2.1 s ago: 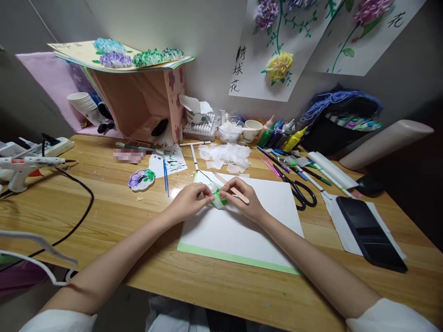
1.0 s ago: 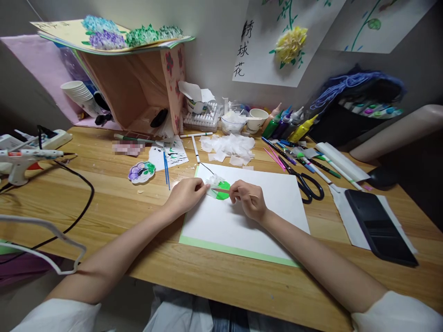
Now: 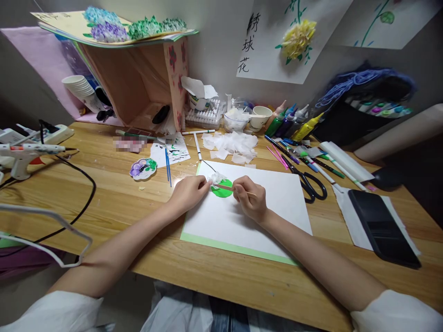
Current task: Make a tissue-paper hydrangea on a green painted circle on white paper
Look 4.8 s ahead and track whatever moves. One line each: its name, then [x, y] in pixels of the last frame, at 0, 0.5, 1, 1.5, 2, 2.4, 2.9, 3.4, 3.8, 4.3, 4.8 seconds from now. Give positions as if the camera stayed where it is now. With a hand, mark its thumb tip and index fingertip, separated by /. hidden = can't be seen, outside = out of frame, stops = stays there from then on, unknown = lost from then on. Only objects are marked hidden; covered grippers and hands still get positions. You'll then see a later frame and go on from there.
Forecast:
pointed wooden craft stick: [234, 190] [233, 181] [229, 183] [228, 182] [229, 181] [228, 181] [226, 181] [225, 181] [226, 175] [224, 176] [227, 174]
left hand: [212, 181]/[204, 192] [211, 182]/[205, 192] [211, 182]/[205, 192] [211, 182]/[205, 191] [211, 182]/[205, 191] [212, 182]/[205, 192] [211, 182]/[205, 192] [210, 182]/[206, 191] [211, 181]/[206, 191] [210, 180]/[205, 191] [202, 167]/[199, 183]
right hand: [236, 185]/[233, 192] [238, 173]/[233, 190] [235, 178]/[230, 192] [233, 175]/[229, 189] [234, 173]/[230, 188] [233, 171]/[230, 186] [227, 172]/[225, 187] [228, 172]/[224, 188] [230, 159]/[228, 181] [225, 164]/[224, 183] [245, 157]/[243, 159]

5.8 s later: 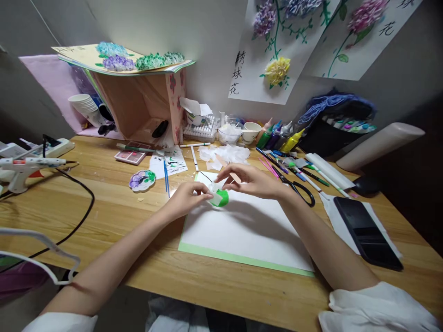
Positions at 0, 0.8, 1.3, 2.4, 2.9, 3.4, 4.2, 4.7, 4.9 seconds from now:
pointed wooden craft stick: [229, 180] [221, 188] [218, 187] [217, 185] [217, 187] [218, 183] [239, 157] [243, 163] [245, 166]
small white tissue piece: [216, 193] [210, 197] [209, 196] stops
left hand: [213, 196]/[211, 198] [208, 196]/[204, 198] [207, 194]/[204, 198] [207, 195]/[204, 199] [208, 194]/[204, 199] [207, 190]/[203, 199] [211, 195]/[205, 194] [204, 183]/[203, 188] [203, 182]/[202, 188]
right hand: [227, 186]/[221, 181] [215, 189]/[213, 193] [214, 187]/[214, 193] [214, 185]/[216, 191] [216, 187]/[217, 195] [216, 180]/[216, 189] [236, 161]/[229, 161] [247, 170]/[243, 173] [245, 169]/[244, 171]

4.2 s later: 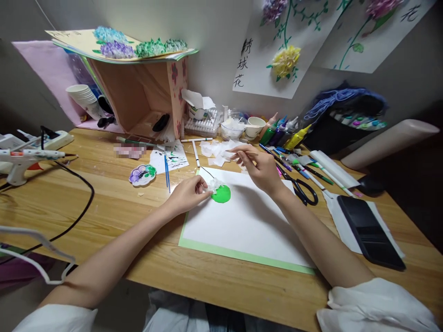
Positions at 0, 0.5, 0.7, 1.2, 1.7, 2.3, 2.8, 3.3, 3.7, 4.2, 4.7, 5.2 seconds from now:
pointed wooden craft stick: [242, 152] [247, 159] [249, 162] [254, 169] [246, 166] [251, 178] [250, 187] [244, 197] [245, 199] [241, 196] [229, 176] [230, 176]
small white tissue piece: hidden [241, 164] [240, 163] [223, 181] [210, 178] [220, 193] [218, 191] [217, 188] [219, 189] [217, 187] [214, 186] [215, 185]
left hand: [212, 191]/[206, 190] [206, 179]/[204, 184] [205, 178]/[203, 183] [218, 187]/[219, 179] [207, 175]/[207, 178] [220, 192]/[217, 195] [216, 189]/[217, 191] [215, 184]/[215, 185] [218, 185]/[218, 186] [215, 180]/[215, 181] [199, 178]/[206, 177] [199, 179]/[207, 178]
right hand: [240, 156]/[232, 156] [249, 167]/[246, 169] [248, 165]/[246, 168] [238, 179]/[239, 175] [251, 185]/[245, 182] [255, 197]/[246, 190] [263, 180]/[250, 190] [250, 192]/[242, 204] [250, 194]/[243, 205] [240, 190]/[236, 200] [227, 162]/[229, 181] [228, 158]/[231, 179]

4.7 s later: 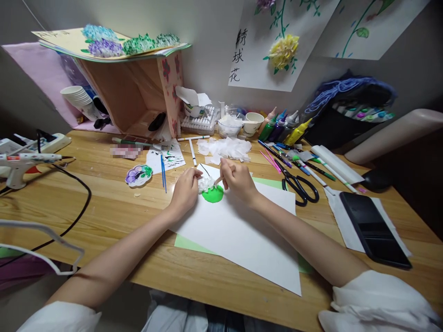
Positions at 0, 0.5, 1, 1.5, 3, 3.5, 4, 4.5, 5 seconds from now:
pointed wooden craft stick: [224, 175] [224, 176] [224, 175] [224, 171] [242, 158] [241, 168] [238, 172] [242, 175] [248, 168]
small white tissue piece: hidden hidden hidden hidden [224, 155] [214, 178] [216, 185] [219, 202] [228, 197]
left hand: [195, 177]/[202, 176] [195, 179]/[203, 177] [195, 179]/[203, 177] [195, 179]/[203, 178] [197, 177]/[202, 177] [210, 182]/[209, 183] [212, 184]/[211, 188] [213, 198]/[211, 201] [222, 193]/[220, 194]
right hand: [221, 162]/[224, 180] [222, 158]/[226, 178] [220, 160]/[224, 179] [226, 148]/[225, 168] [228, 158]/[231, 155] [224, 175]/[226, 173] [221, 180]/[226, 177] [222, 183]/[226, 184] [244, 152]/[246, 176]

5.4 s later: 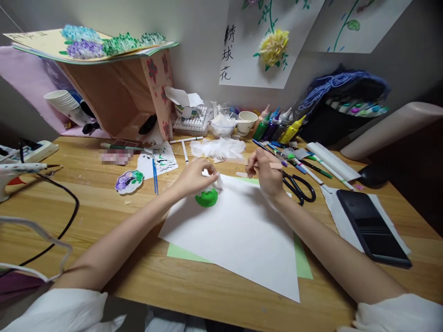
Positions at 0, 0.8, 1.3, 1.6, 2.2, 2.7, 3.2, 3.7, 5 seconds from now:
pointed wooden craft stick: [268, 165] [238, 164] [231, 168] [231, 169] [231, 171] [233, 169] [234, 170] [236, 170] [243, 183]
small white tissue piece: [217, 182] [211, 185] [212, 190] [210, 186] [209, 183] [210, 184] [209, 183] [209, 184] [215, 191]
left hand: [217, 175]/[214, 177] [205, 172]/[210, 178] [205, 176]/[211, 179] [205, 174]/[210, 176] [204, 176]/[209, 177] [205, 175]/[210, 177] [205, 175]/[210, 177] [205, 175]/[209, 177] [213, 188]/[212, 190]
right hand: [254, 151]/[250, 168] [238, 160]/[231, 168] [228, 163]/[224, 174] [225, 167]/[221, 178] [225, 171]/[219, 176] [228, 169]/[221, 176] [228, 169]/[220, 176] [230, 169]/[223, 175] [241, 180]/[232, 188]

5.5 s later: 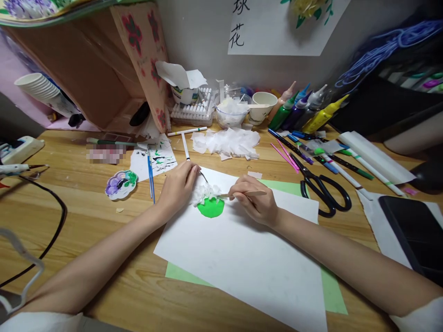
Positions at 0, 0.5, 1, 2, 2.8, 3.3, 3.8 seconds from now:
pointed wooden craft stick: [242, 195] [235, 188] [240, 191] [235, 191] [255, 161] [260, 160] [288, 166]
small white tissue piece: hidden hidden hidden hidden [204, 159] [209, 141] [231, 192]
left hand: [197, 168]/[199, 173] [198, 168]/[200, 173] [197, 169]/[200, 174] [198, 168]/[200, 174] [206, 158]/[206, 157] [211, 147]/[209, 151] [229, 191]/[226, 194]
right hand: [236, 194]/[230, 198] [229, 187]/[223, 196] [233, 191]/[227, 197] [229, 191]/[222, 196] [258, 158]/[245, 162] [265, 156]/[251, 162] [293, 158]/[280, 171]

